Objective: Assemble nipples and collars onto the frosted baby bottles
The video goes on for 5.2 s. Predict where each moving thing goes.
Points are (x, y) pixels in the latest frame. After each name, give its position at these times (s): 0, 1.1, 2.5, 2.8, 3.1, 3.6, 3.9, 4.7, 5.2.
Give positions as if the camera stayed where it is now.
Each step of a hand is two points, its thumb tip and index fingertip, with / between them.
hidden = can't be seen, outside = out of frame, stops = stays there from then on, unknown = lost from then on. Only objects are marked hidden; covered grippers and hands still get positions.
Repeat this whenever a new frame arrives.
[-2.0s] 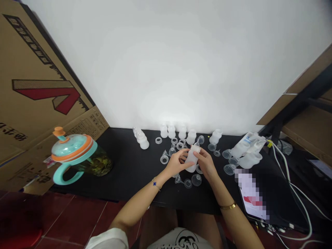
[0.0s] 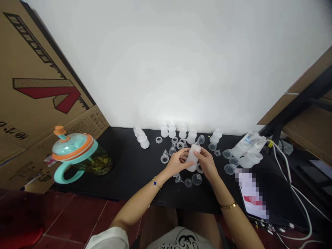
frosted baby bottle with nipple: (193, 158) (193, 157) (194, 158) (194, 158) (194, 158) (194, 158) (194, 158) (193, 158) (185, 148)
left hand: (195, 163)/(192, 150) (196, 164)/(192, 150) (196, 165)/(193, 151) (196, 165)/(193, 151) (196, 165)/(193, 151) (196, 165)/(193, 151) (196, 164)/(192, 151) (195, 163)/(192, 150) (187, 152)/(182, 142)
right hand: (194, 151)/(193, 147) (194, 151)/(196, 147) (194, 152)/(194, 148) (194, 153)/(195, 149) (194, 154)/(195, 149) (194, 153)/(195, 148) (194, 152)/(194, 148) (193, 151)/(193, 148) (192, 157)/(194, 158)

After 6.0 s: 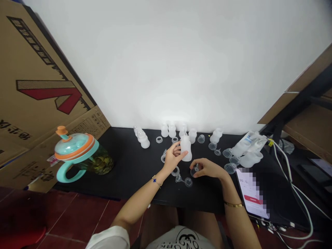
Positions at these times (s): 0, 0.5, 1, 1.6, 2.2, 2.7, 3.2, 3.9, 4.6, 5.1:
frosted baby bottle with nipple: (186, 148) (186, 148) (186, 148) (186, 148) (186, 148) (187, 148) (188, 149) (189, 151) (190, 152) (191, 155)
clear dome bottle cap: (195, 171) (197, 159) (197, 157) (198, 150) (198, 150) (196, 150) (197, 149) (199, 148) (200, 148) (202, 148)
left hand: (188, 153)/(182, 142) (188, 153)/(182, 142) (187, 152)/(182, 142) (188, 151)/(183, 142) (186, 150)/(183, 141) (187, 152)/(185, 142) (188, 153)/(186, 143) (190, 155)/(187, 144) (191, 157)/(187, 145) (192, 162)/(190, 148)
right hand: (194, 177)/(191, 171) (196, 161)/(193, 154) (196, 161)/(194, 152) (199, 148)/(197, 144) (200, 147)/(197, 146) (198, 148)/(195, 147) (199, 147)/(197, 146) (201, 146)/(199, 144) (204, 145)/(200, 143) (205, 144)/(202, 143)

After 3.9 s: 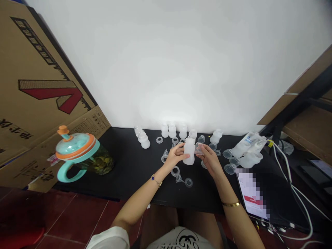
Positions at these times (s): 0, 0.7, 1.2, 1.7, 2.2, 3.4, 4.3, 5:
clear dome bottle cap: (199, 149) (201, 148) (202, 148) (202, 146) (206, 145) (202, 145) stops
left hand: (190, 156)/(187, 144) (191, 158)/(187, 145) (192, 163)/(190, 148) (190, 158)/(187, 145) (192, 158)/(189, 148) (193, 161)/(192, 151) stops
right hand: (201, 146)/(199, 145) (204, 145)/(201, 144) (205, 144)/(202, 143) (207, 143)/(204, 142) (210, 143)/(208, 141) (208, 143)/(205, 141) (206, 144)/(203, 141) (205, 144)/(203, 142)

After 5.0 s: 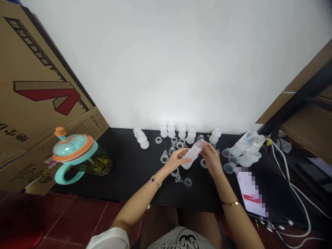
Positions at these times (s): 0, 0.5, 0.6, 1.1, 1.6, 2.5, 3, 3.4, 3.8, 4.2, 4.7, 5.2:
clear dome bottle cap: (200, 145) (200, 145) (200, 145) (199, 146) (199, 146) (198, 146) (199, 146) (199, 146) (199, 146) (199, 146) (198, 146) (192, 143)
left hand: (192, 160)/(192, 151) (192, 160)/(191, 151) (192, 159)/(191, 151) (192, 160)/(192, 151) (193, 160)/(192, 151) (193, 160)/(191, 151) (193, 160)/(192, 151) (193, 161)/(192, 151) (193, 161)/(192, 151) (193, 161)/(192, 151) (194, 163)/(191, 147) (192, 160)/(188, 143)
right hand: (204, 144)/(202, 141) (204, 144)/(202, 142) (204, 144)/(202, 142) (203, 144)/(201, 142) (203, 144)/(200, 142) (202, 144)/(200, 142) (203, 144)/(200, 141) (203, 144)/(200, 142) (202, 144)/(200, 142) (202, 144)/(200, 142) (201, 145)/(199, 142) (194, 149)/(195, 139)

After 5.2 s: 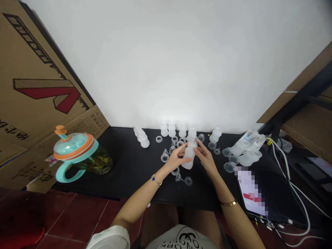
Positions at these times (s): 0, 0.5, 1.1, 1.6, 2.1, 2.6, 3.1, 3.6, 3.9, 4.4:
left hand: (193, 159)/(189, 142) (189, 154)/(185, 140) (189, 154)/(186, 142) (190, 155)/(185, 138) (192, 158)/(185, 141) stops
right hand: (195, 148)/(195, 138) (185, 164)/(193, 138) (184, 168)/(196, 138) stops

